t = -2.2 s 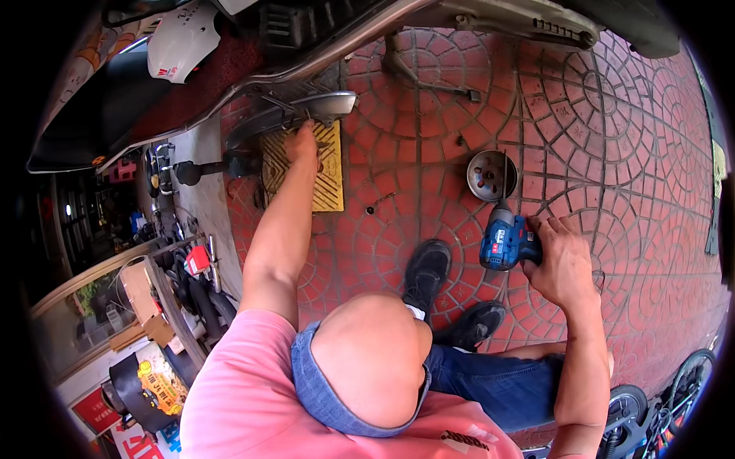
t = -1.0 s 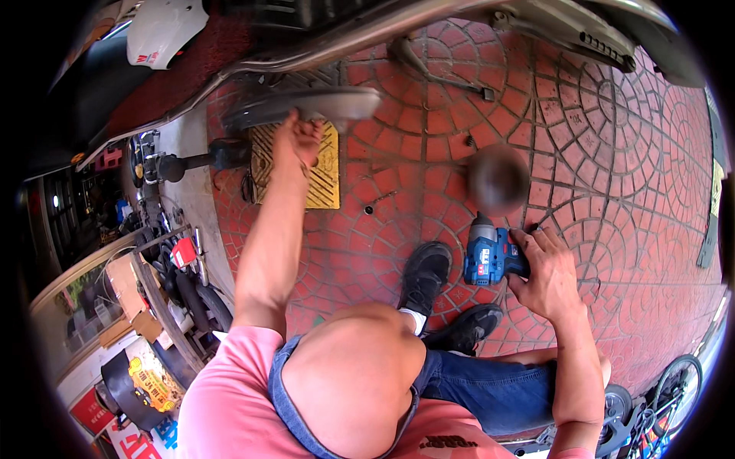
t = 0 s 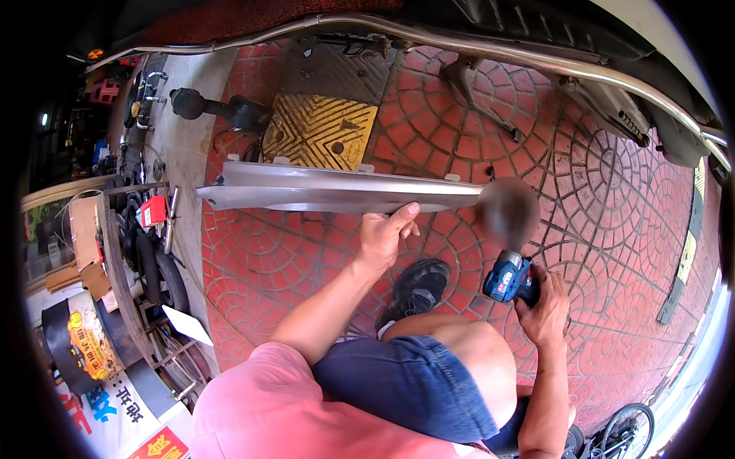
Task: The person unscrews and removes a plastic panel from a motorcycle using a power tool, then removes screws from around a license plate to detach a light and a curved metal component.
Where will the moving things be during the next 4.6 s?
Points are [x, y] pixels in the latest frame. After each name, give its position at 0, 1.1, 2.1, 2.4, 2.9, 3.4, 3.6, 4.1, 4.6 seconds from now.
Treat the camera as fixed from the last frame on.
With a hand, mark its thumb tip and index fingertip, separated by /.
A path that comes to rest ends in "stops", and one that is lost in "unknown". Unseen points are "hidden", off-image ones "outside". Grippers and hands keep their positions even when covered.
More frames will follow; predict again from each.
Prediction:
blue cordless impact driver: [509, 279] [650, 275] [647, 301] [636, 282] [632, 263] [600, 259] [592, 267] [568, 274] [555, 264]
long silver plastic side panel: [345, 192] [348, 166] [341, 176] stops
left hand: [415, 206]/[413, 217] [384, 173]/[389, 181] [530, 105]/[529, 130] [546, 101]/[543, 124] [533, 92]/[534, 112] [525, 104]/[521, 123] [525, 114]/[520, 132] [503, 117]/[511, 141] [487, 124]/[497, 140]
right hand: [524, 299]/[537, 267] [633, 289]/[628, 269] [613, 326]/[622, 283] [599, 307]/[606, 274] [600, 287]/[604, 263] [579, 284]/[592, 261] [577, 287]/[591, 266] [561, 286]/[571, 259] [552, 276]/[560, 244]

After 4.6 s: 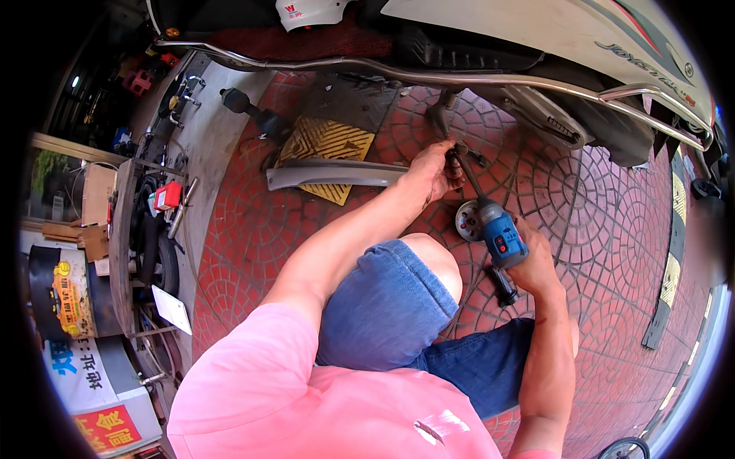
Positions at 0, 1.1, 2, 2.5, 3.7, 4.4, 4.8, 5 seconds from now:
blue cordless impact driver: [502, 238] [494, 231] [448, 228] [438, 220] [426, 228] [435, 226] [432, 226] [455, 226]
left hand: [449, 139]/[456, 150] [430, 138]/[435, 146] [339, 104]/[314, 102] [324, 105]/[317, 99] [318, 125]/[319, 139] [303, 107]/[309, 112] [337, 174]/[337, 184] [339, 178]/[341, 191]
right hand: [501, 249]/[504, 219] [501, 242]/[506, 211] [491, 269]/[488, 244] [484, 263]/[481, 239] [478, 262]/[475, 239] [483, 267]/[477, 244] [482, 265]/[475, 242] [505, 276]/[502, 246]

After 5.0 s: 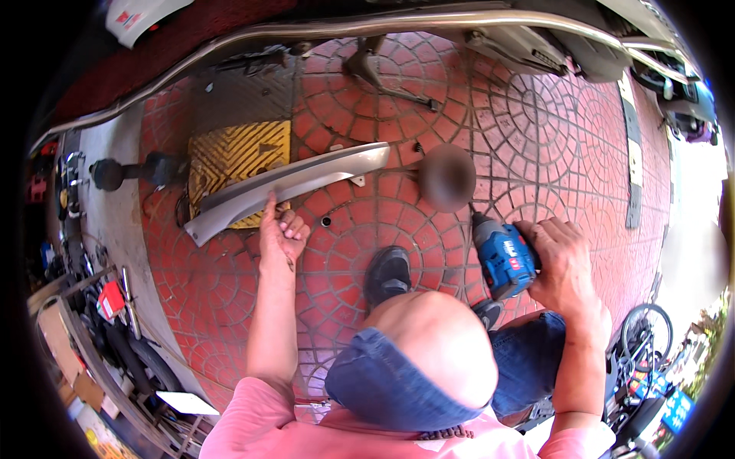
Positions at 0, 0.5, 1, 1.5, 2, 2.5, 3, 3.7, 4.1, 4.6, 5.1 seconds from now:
blue cordless impact driver: [504, 258] [638, 215] [609, 187] [611, 142] [598, 141] stops
long silver plastic side panel: [285, 184] [345, 143] [401, 169] [415, 188] [675, 178] [654, 100] [621, 66] [623, 47] [628, 50] [614, 36] [611, 35]
left hand: [271, 194]/[282, 210] [321, 153]/[314, 180] [347, 156]/[352, 185] [325, 257]/[376, 304] unknown
right hand: [535, 256]/[524, 226] [643, 239]/[650, 213] [605, 203]/[607, 188] [606, 157]/[606, 137] [594, 154]/[592, 132] [648, 102]/[635, 85] [670, 69]/[654, 65] [661, 59]/[647, 43] [666, 62]/[654, 46] [658, 51]/[641, 35] [663, 52]/[646, 35]

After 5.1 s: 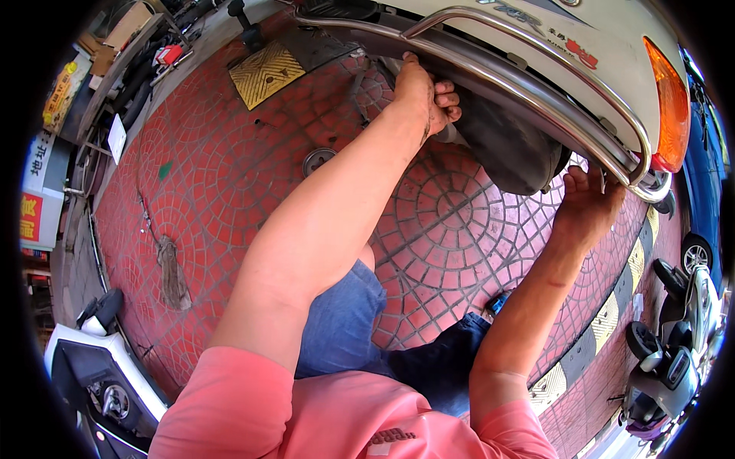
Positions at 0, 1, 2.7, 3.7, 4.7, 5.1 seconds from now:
long silver plastic side panel: [500, 94] [502, 98] [568, 111] [487, 93] [491, 83] [493, 74]
left hand: [408, 57]/[432, 76] [414, 58]/[454, 77] [426, 44]/[440, 67] [411, 60]/[415, 76] [405, 41]/[428, 63] [410, 37]/[430, 57]
right hand: [623, 180]/[608, 157] [634, 194]/[630, 177] [616, 164]/[631, 170] [633, 177]/[643, 168] stops

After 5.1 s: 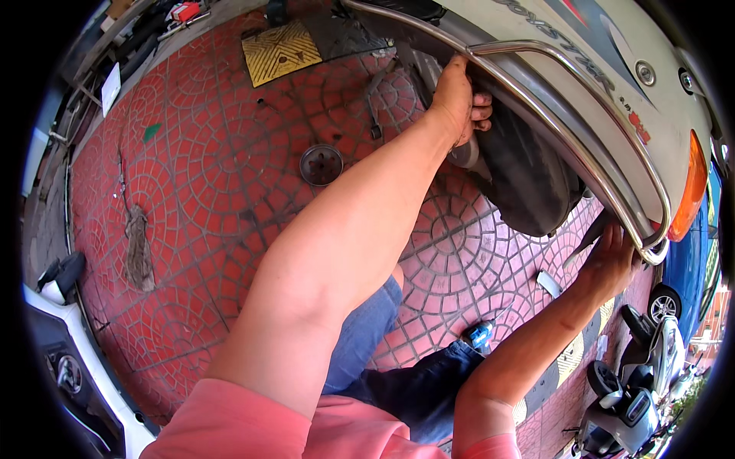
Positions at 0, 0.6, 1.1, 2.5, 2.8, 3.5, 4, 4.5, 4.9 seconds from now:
blue cordless impact driver: [479, 335] [479, 335] [479, 335] [479, 335] [479, 335] [480, 334] [484, 325] [481, 311] [499, 304]
long silver plastic side panel: [546, 117] [534, 116] [522, 99] [517, 91] [590, 160] stops
left hand: [466, 53]/[480, 79] [455, 48]/[478, 78] [426, 41]/[458, 71] [407, 39]/[423, 54] [373, 89]/[379, 92] [379, 117]/[397, 123] [388, 127]/[402, 125] [394, 128]/[400, 128] [395, 125]/[400, 128]
right hand: [635, 236]/[641, 227] [620, 231]/[636, 222] [638, 235]/[639, 230] [641, 227]/[621, 234] [614, 269]/[612, 265] [473, 353]/[499, 328] [485, 340]/[499, 331] [449, 333]/[457, 313] [466, 319]/[470, 297]

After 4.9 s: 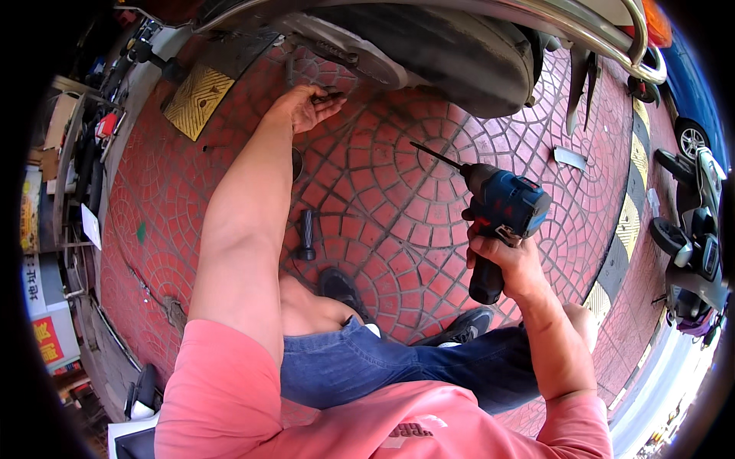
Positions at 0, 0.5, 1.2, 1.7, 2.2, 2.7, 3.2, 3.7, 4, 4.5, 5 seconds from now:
blue cordless impact driver: [505, 209] [507, 220] [583, 211] [599, 229] [589, 223] [592, 215] [593, 207] [692, 235] [688, 235] [683, 219] [674, 198]
handful of small dark screws: [322, 100] [367, 107] [473, 159] [469, 120] [449, 90] [456, 83] [484, 81] hidden hidden hidden hidden
left hand: [321, 92]/[328, 91] [366, 89]/[377, 100] [464, 144]/[491, 146] [473, 93]/[488, 94] [449, 50]/[462, 56] [459, 47]/[468, 50] [483, 39]/[485, 43] [568, 45]/[581, 70] [587, 33]/[597, 48] [594, 31]/[612, 49] [594, 38]/[603, 58]
right hand: [475, 243]/[473, 215] [469, 243]/[477, 230] [541, 232]/[548, 211] [555, 247]/[567, 221] [540, 242]/[552, 227] [548, 235]/[554, 221] [557, 224]/[568, 209] [666, 236]/[651, 194] [664, 224]/[652, 193] [657, 211]/[647, 184] [654, 198]/[643, 172]

